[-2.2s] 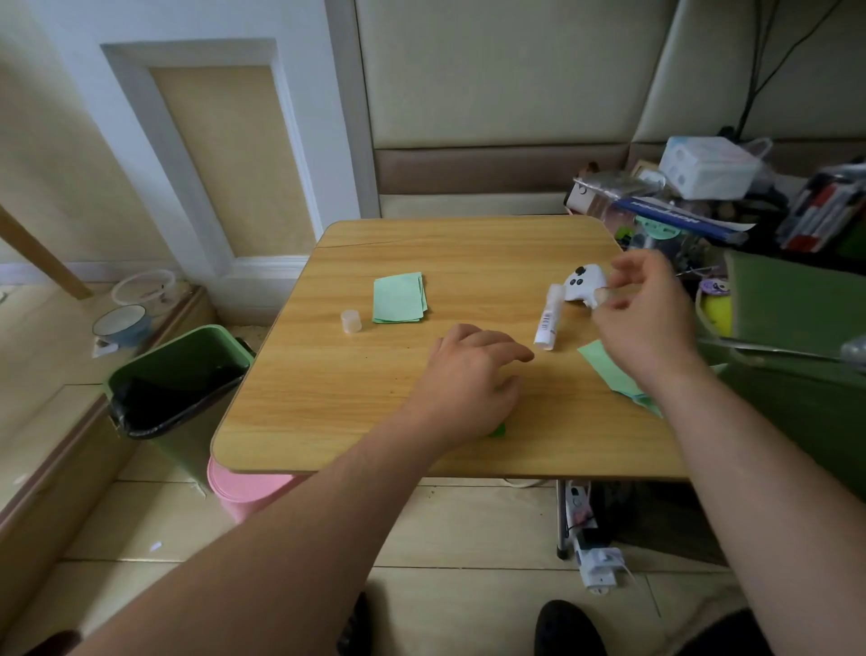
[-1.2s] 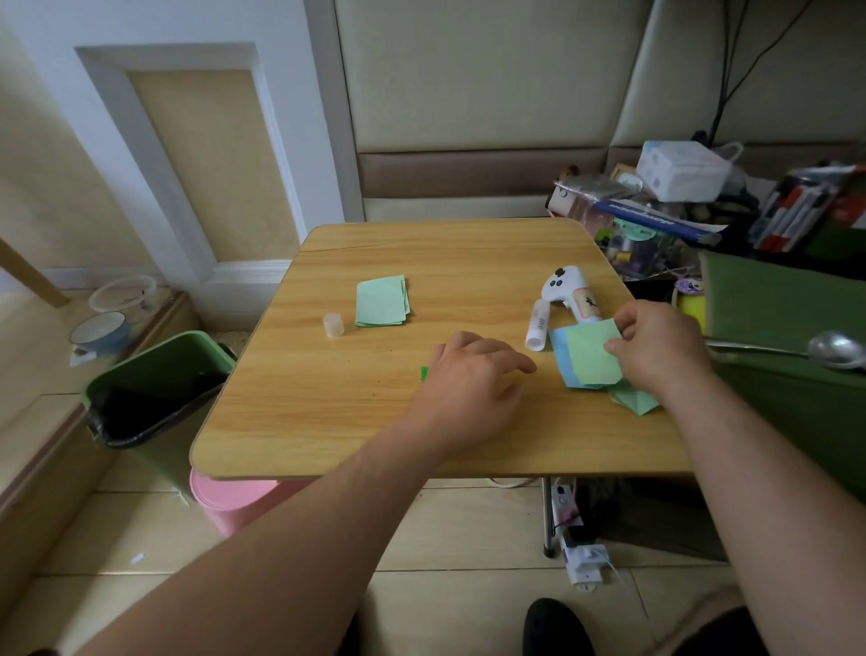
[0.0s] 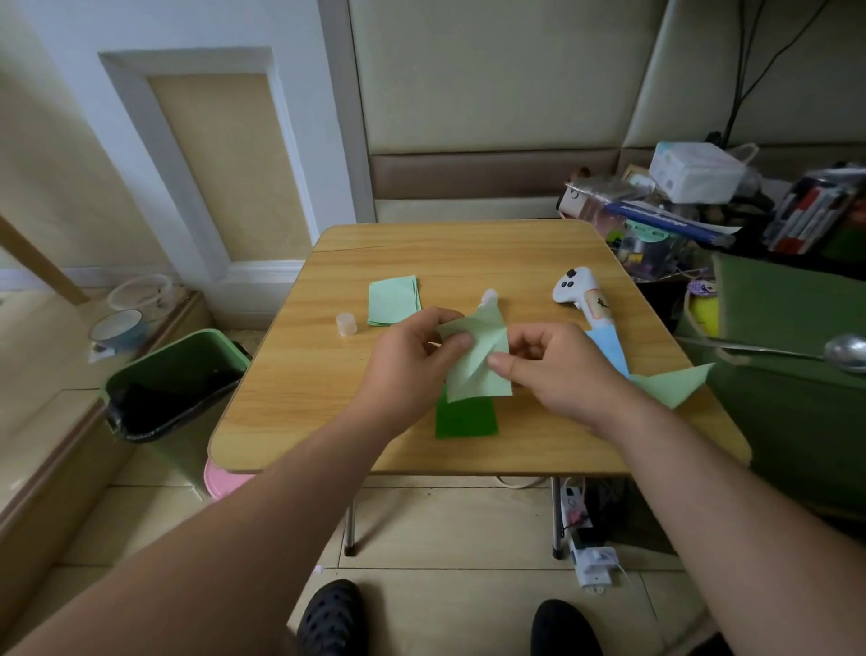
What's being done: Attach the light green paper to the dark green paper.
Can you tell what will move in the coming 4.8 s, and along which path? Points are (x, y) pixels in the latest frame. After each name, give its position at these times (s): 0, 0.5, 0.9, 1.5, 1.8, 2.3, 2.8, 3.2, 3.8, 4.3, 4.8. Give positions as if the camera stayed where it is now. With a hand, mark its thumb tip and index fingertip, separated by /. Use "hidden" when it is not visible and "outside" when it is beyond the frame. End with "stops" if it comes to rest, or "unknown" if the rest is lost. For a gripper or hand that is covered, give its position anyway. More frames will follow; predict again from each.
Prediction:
light green paper sheet: (476, 356) (461, 375) (469, 376) (468, 389) stops
left hand: (466, 336)/(469, 326) (449, 391)/(451, 368) (456, 402)/(456, 363) (451, 413)/(456, 376) (449, 412)/(454, 373) (448, 417)/(454, 373) (450, 420)/(457, 376) (452, 420)/(459, 372) (459, 424)/(460, 375) (462, 426)/(463, 377) (450, 434)/(453, 394)
right hand: (486, 359)/(485, 359) (474, 364)/(478, 370) (479, 367)/(495, 355) (476, 411)/(472, 367) (474, 419)/(470, 367) (475, 420)/(470, 371) (475, 424)/(468, 369) (475, 423)/(469, 369) (461, 432)/(464, 369) (472, 430)/(477, 385) (479, 431)/(482, 395)

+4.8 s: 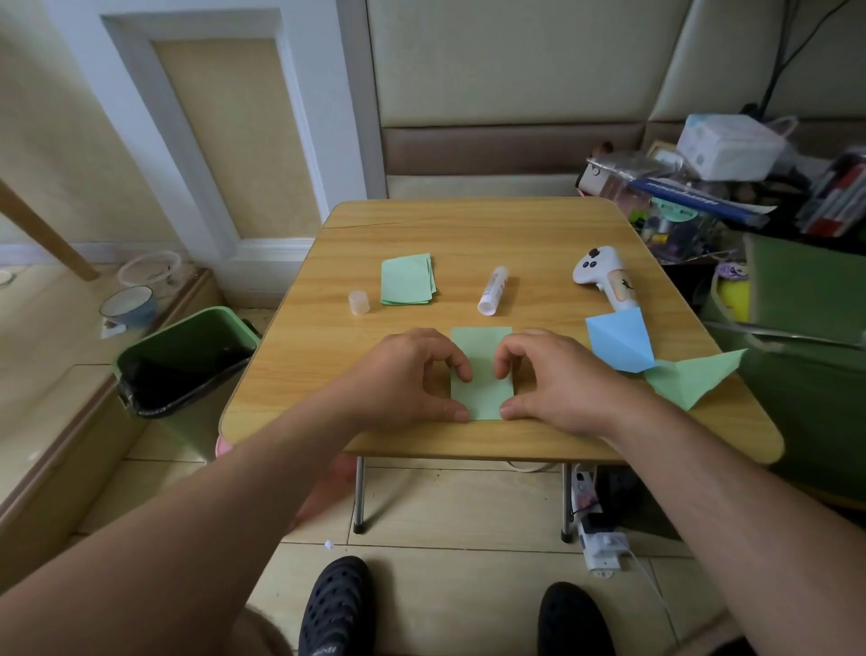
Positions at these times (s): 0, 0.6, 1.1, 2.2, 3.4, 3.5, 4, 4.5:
left hand: (466, 417)/(469, 376) (468, 412)/(480, 334) (473, 408)/(475, 325) (470, 397)/(446, 385) (480, 390)/(469, 375) (473, 389)/(460, 377) (474, 384)/(474, 360) (473, 380)/(469, 360)
right hand: (496, 414)/(500, 378) (495, 409)/(496, 350) (488, 404)/(486, 315) (482, 398)/(494, 390) (474, 392)/(487, 383) (481, 389)/(494, 383) (473, 385)/(481, 380) (479, 379)/(493, 375)

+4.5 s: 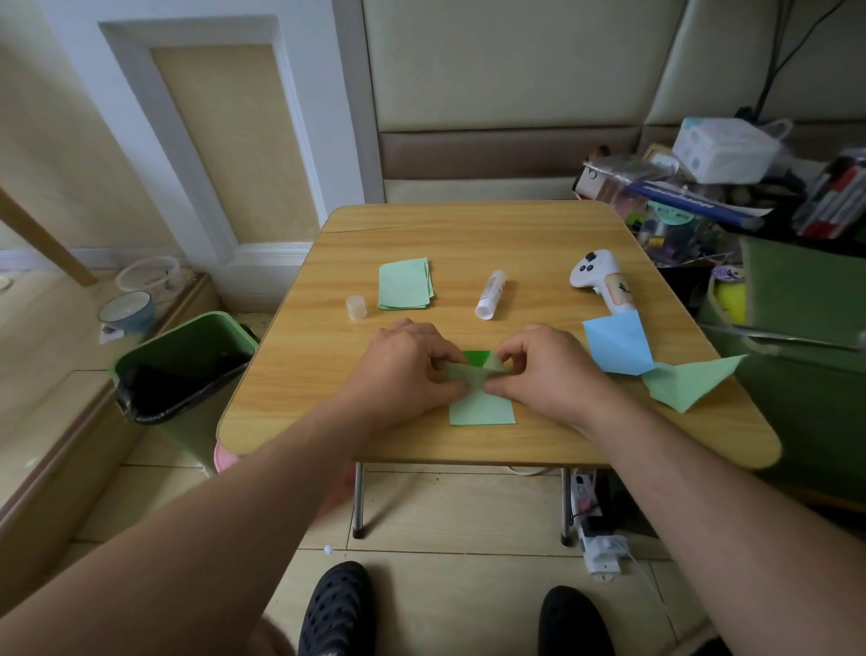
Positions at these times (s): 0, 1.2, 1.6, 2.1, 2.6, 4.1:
left hand: (471, 385)/(467, 365) (469, 374)/(471, 354) (459, 365)/(457, 349) (461, 360)/(462, 347) (466, 358)/(468, 346) (468, 347)/(470, 341)
right hand: (477, 384)/(491, 380) (474, 373)/(490, 369) (487, 367)/(496, 355) (490, 360)/(497, 354) (481, 358)/(490, 355) (473, 346)/(480, 348)

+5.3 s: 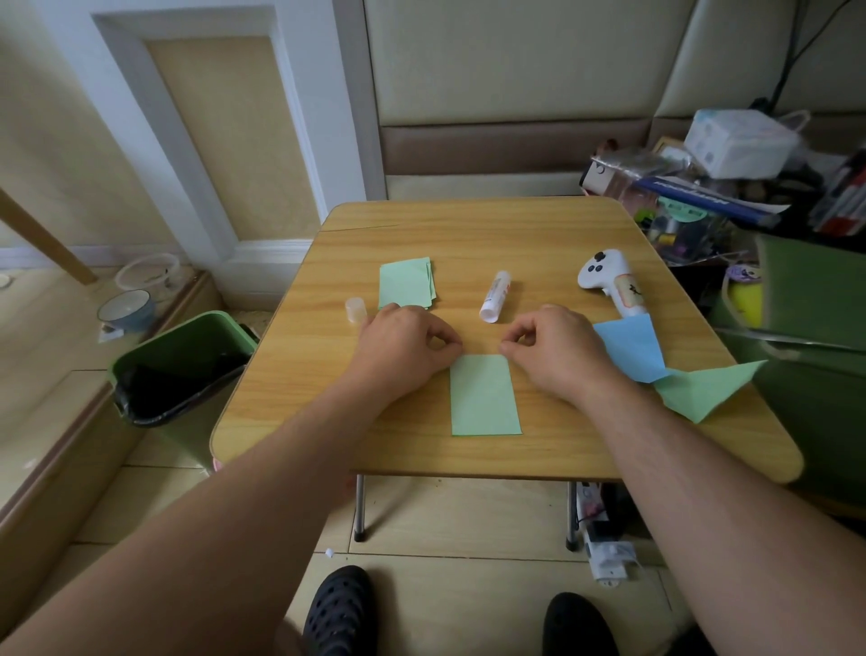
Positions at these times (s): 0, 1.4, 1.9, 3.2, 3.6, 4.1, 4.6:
left hand: (460, 342)/(461, 343) (459, 426)/(463, 419) (486, 418)/(477, 412) (446, 357)/(451, 357) (434, 355)/(449, 352) (429, 355)/(448, 351) (426, 352)/(449, 350)
right hand: (500, 342)/(503, 346) (512, 433)/(518, 423) (492, 416)/(502, 417) (521, 353)/(501, 355) (528, 356)/(503, 349) (523, 353)/(507, 359) (506, 360)/(500, 356)

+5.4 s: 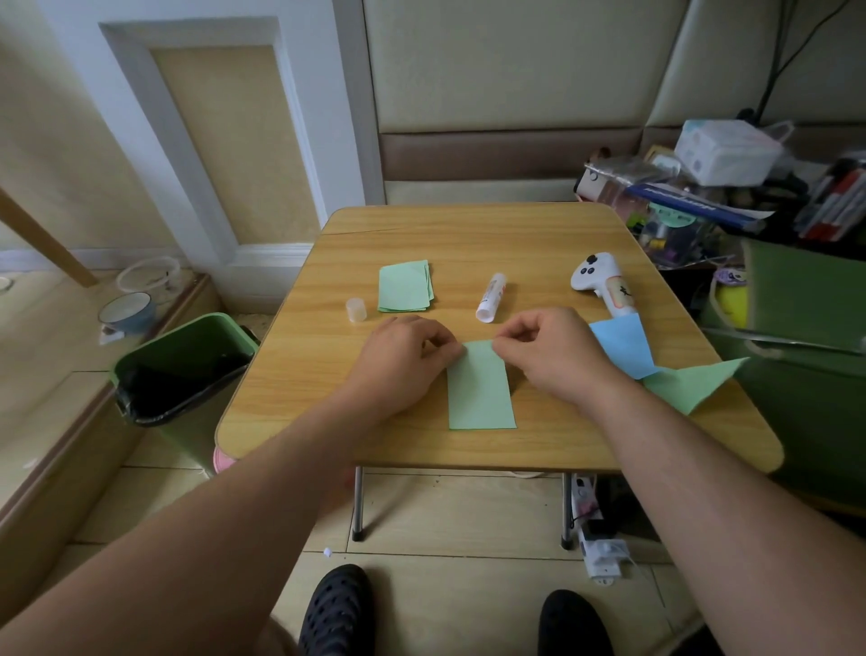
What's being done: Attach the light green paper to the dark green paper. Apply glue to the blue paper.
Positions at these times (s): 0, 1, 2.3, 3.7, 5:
light green paper sheet: (479, 385) (468, 297) (408, 277) (409, 286) (409, 286)
blue paper sheet: (624, 345) (624, 345) (624, 345) (613, 349) (494, 401)
creased light green paper: (693, 385) (693, 385) (693, 385) (676, 397) (707, 391)
left hand: (459, 343)/(453, 346) (438, 307)/(420, 297) (391, 308)/(384, 280) (504, 364)/(522, 344) (476, 367)/(483, 362)
right hand: (494, 340)/(495, 344) (488, 313)/(482, 312) (432, 319)/(429, 283) (628, 342)/(609, 345) (495, 397)/(509, 370)

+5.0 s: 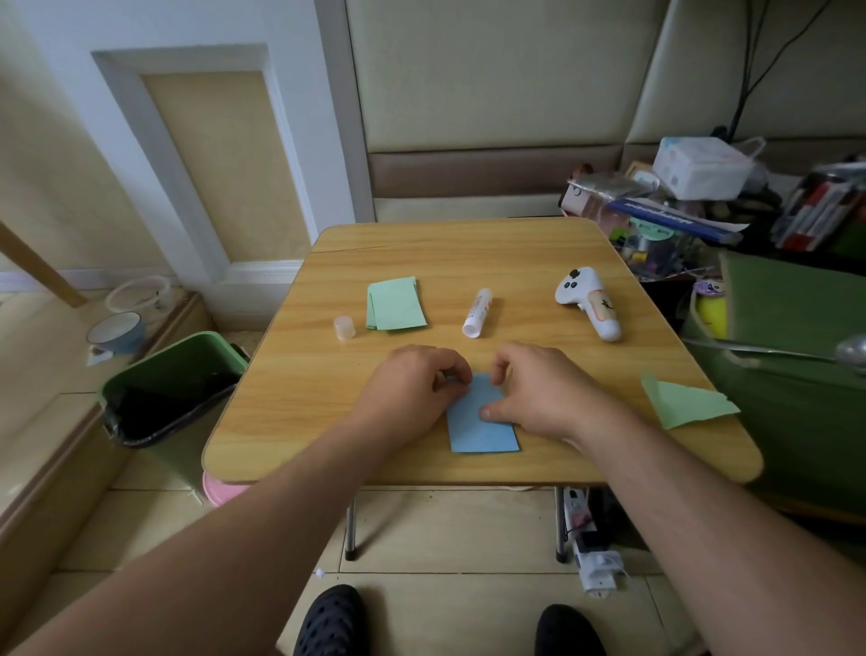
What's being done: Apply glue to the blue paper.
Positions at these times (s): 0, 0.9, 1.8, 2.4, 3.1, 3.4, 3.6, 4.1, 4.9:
white glue stick: (478, 312) (477, 311) (511, 329) (462, 346) (463, 347) (463, 329) (480, 316) (473, 339) (458, 347)
left hand: (462, 382)/(469, 377) (490, 337)/(485, 321) (458, 400)/(435, 376) (464, 408)/(417, 382) (457, 392)/(413, 381) stops
right hand: (480, 412)/(494, 385) (518, 349)/(497, 347) (492, 326)/(495, 340) (450, 348)/(462, 353) (453, 355)/(462, 359) (453, 318)/(462, 344) (474, 302)/(478, 325) (464, 334)/(473, 345) (446, 348)/(460, 350)

